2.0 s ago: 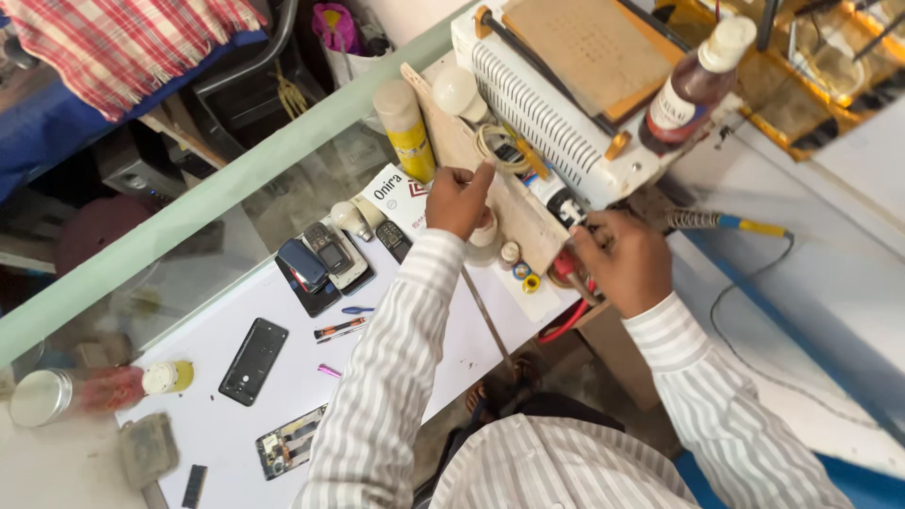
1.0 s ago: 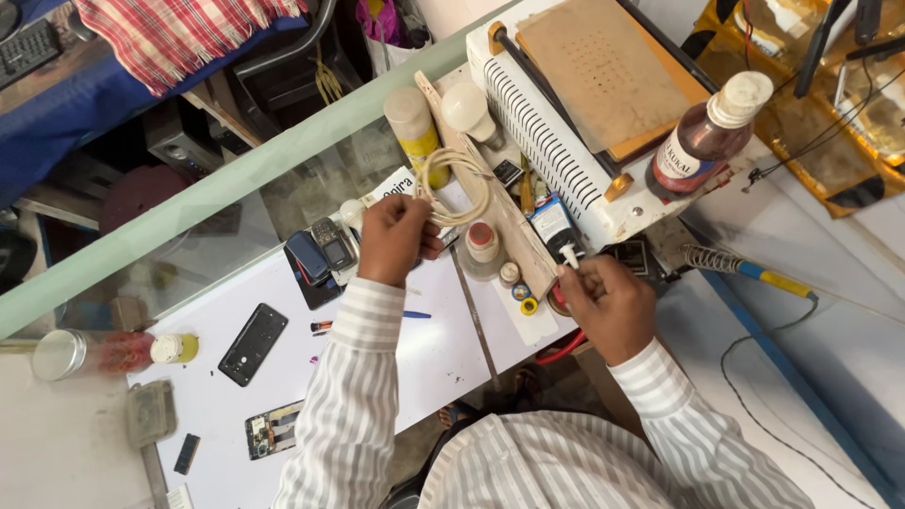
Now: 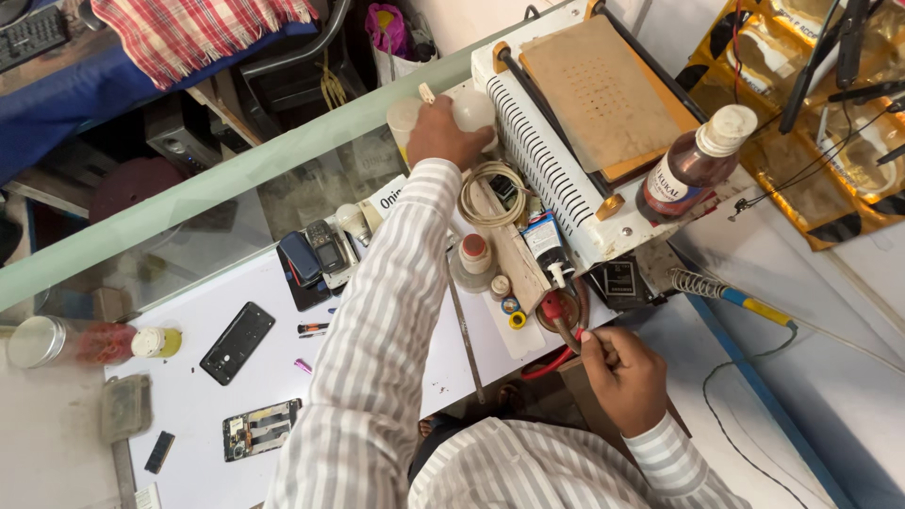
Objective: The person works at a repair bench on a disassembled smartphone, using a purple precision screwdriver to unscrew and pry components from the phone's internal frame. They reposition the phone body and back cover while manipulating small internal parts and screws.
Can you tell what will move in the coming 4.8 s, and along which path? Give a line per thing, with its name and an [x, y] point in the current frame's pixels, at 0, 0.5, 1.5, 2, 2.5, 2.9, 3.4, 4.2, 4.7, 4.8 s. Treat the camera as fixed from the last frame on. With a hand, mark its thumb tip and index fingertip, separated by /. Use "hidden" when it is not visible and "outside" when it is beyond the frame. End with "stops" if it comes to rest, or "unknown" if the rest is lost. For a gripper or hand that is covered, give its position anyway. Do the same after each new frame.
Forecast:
white light bulb: [472, 112] [420, 41] [462, 82] [460, 92] [460, 92] [460, 92] hidden hidden hidden hidden
left hand: [496, 128]/[454, 100] [452, 52]/[398, 12] [462, 66]/outside [408, 218]/[395, 188] [360, 404]/[343, 388] [311, 437]/[297, 419] [227, 426]/[223, 406] [108, 410]/[51, 427] [112, 415]/[45, 430] [92, 413]/[34, 425]
right hand: [587, 336]/[592, 338] [576, 342]/[583, 348] [608, 364]/[614, 369] [553, 356]/[561, 354] [491, 376]/[496, 374] [431, 385]/[439, 385] [324, 406]/[333, 408] [250, 443]/[260, 439] [274, 458]/[284, 451] [273, 463]/[282, 457]

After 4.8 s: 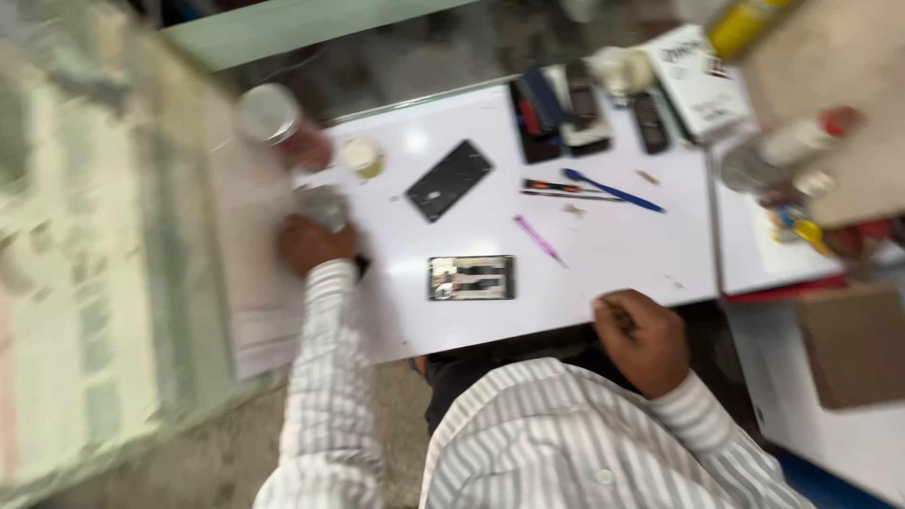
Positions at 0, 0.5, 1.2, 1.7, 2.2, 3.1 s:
left hand: [344, 207]/[291, 202] [368, 219]/[321, 220] [421, 290]/[403, 285] [399, 311]/[374, 303] [404, 300]/[377, 298] [415, 301]/[394, 292]
right hand: [598, 306]/[602, 302] [614, 309]/[619, 311] [528, 380]/[536, 378] [499, 343]/[505, 340] [499, 327]/[505, 320] [541, 328]/[545, 313]

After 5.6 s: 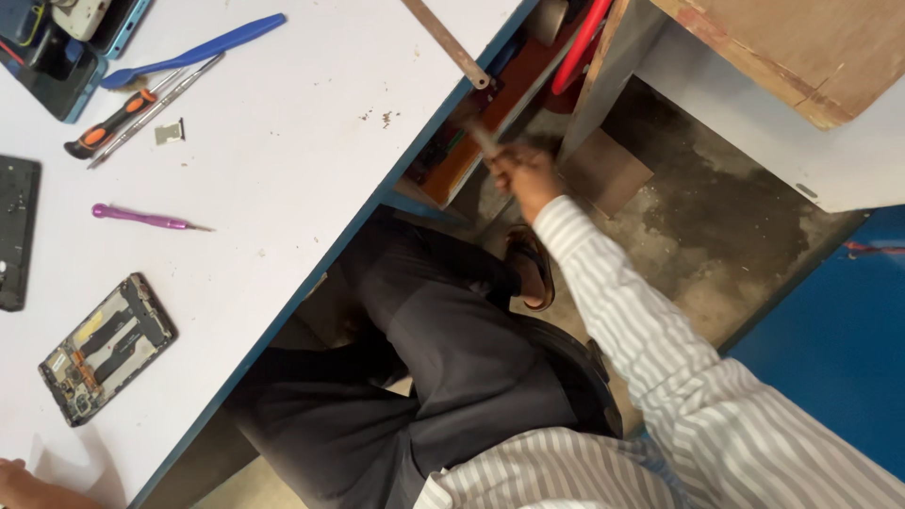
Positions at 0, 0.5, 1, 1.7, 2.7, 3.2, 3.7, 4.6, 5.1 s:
opened smartphone body: [107, 349] [107, 349] [107, 349] [107, 349] [122, 340] stops
right hand: [488, 143]/[479, 143] [428, 149]/[429, 149] [414, 173]/[412, 164] [260, 329]/[266, 309] [104, 370]/[25, 307] [218, 210]/[206, 179] [237, 208]/[239, 198] [249, 175]/[256, 170] [228, 183]/[234, 184]

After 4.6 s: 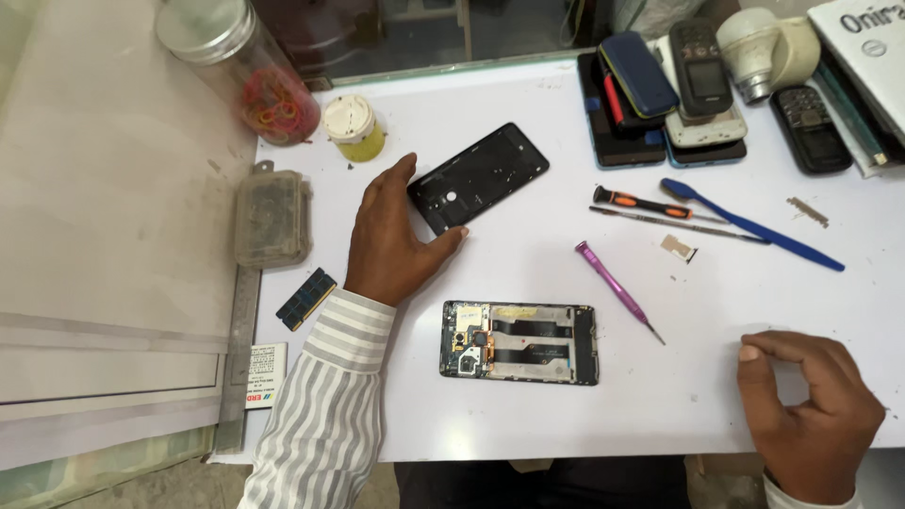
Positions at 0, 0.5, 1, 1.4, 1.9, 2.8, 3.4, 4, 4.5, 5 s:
black phone back cover: [477, 178] [477, 178] [478, 178] [480, 179] [491, 206] [492, 224] [498, 223] [499, 222] [507, 221] [508, 224]
purple precision screwdriver: [617, 288] [617, 288] [617, 288] [617, 288] [604, 270] [701, 256] [624, 173] [538, 207] [635, 255] [634, 320]
left hand: [458, 233]/[408, 156] [453, 233]/[405, 160] [455, 236]/[406, 163] [458, 235]/[406, 162] [448, 260]/[419, 175] [458, 263]/[440, 197] [461, 270]/[432, 178] [463, 267]/[430, 186] [463, 266]/[439, 214] [464, 270]/[444, 234]
right hand: [750, 350]/[756, 351] [746, 349]/[748, 353] [747, 351]/[749, 356] [702, 343]/[715, 322] [615, 299]/[626, 282] [684, 255]/[685, 263] [611, 207]/[612, 202] [537, 217]/[539, 207] [623, 280]/[633, 289] [604, 341]/[602, 326]

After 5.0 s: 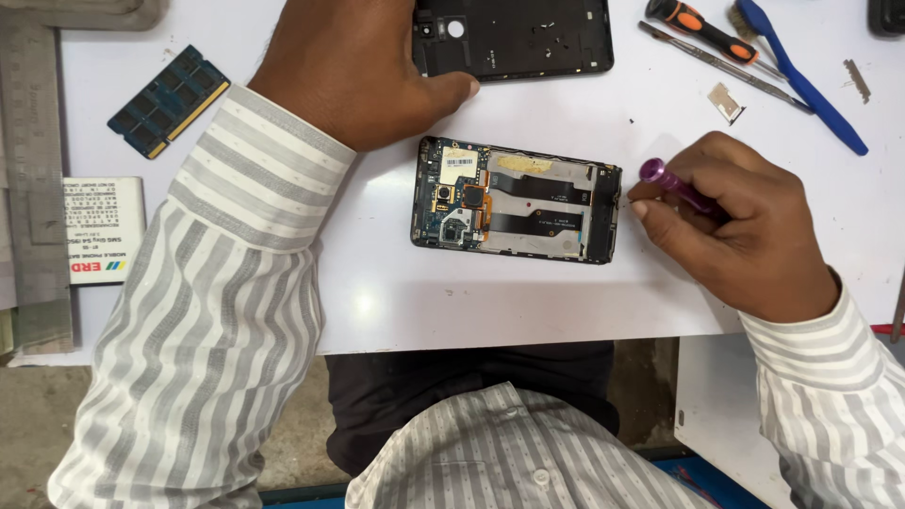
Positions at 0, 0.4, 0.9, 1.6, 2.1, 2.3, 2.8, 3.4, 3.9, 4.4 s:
black phone back cover: [512, 33] [513, 40] [515, 47] [518, 50] [519, 49] [521, 44] [518, 28] stops
purple precision screwdriver: [679, 188] [652, 198] [639, 236] [613, 268] [598, 296] [597, 302] [604, 268] [683, 238] [689, 210] [679, 221]
left hand: [455, 89]/[429, 17] [455, 84]/[419, 28] [462, 88]/[423, 37] [459, 88]/[415, 53] [458, 87]/[415, 54] [463, 84]/[421, 39] [461, 79]/outside [467, 79]/outside [462, 79]/outside [465, 77]/outside
right hand: [643, 212]/[643, 191] [622, 225]/[627, 201] [617, 257]/[617, 235] [618, 271]/[599, 248] [616, 285]/[594, 262] [615, 287]/[597, 263] [624, 258]/[609, 223] [653, 236]/[654, 214] [660, 227]/[658, 221] [660, 230]/[657, 207]

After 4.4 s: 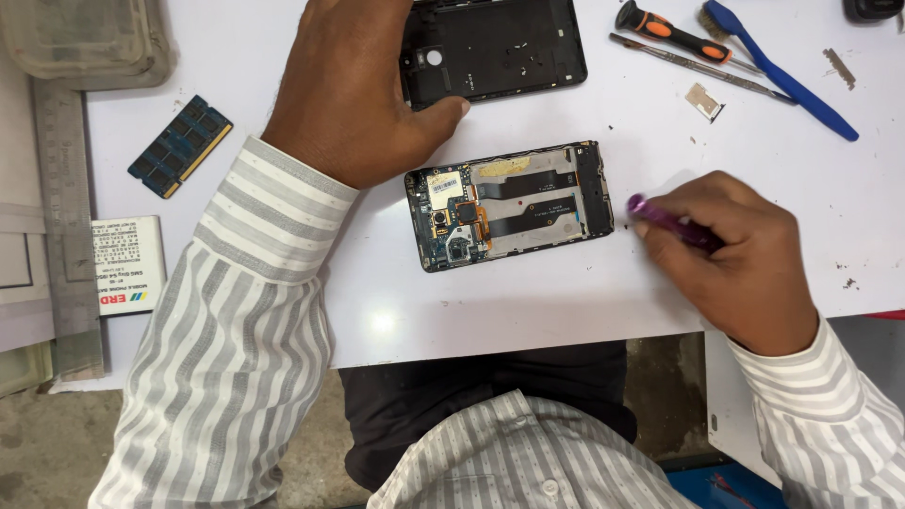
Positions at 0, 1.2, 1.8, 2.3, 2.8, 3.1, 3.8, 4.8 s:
opened smartphone body: [509, 206] [538, 226] [534, 231] [517, 222] [599, 192] [622, 179] [663, 140] [675, 134]
black phone back cover: [493, 49] [478, 47] [478, 47] [470, 34] [431, 23] stops
purple precision screwdriver: [667, 221] [708, 220] [693, 216] [724, 222] [725, 216] [748, 211] [795, 179] [802, 110]
left hand: [446, 102]/outside [590, 180]/[596, 141] [591, 205]/[607, 144] [574, 148]/[593, 101] [575, 107]/[545, 85] [612, 97]/[568, 106] [604, 104]/[596, 97] [655, 128]/[660, 95]
right hand: [648, 230]/[643, 209] [684, 234]/[688, 242] [669, 221]/[681, 234] [701, 233]/[697, 239] [698, 235]/[691, 240] [720, 225]/[705, 239] [756, 196]/[740, 212] [733, 120]/[737, 108]

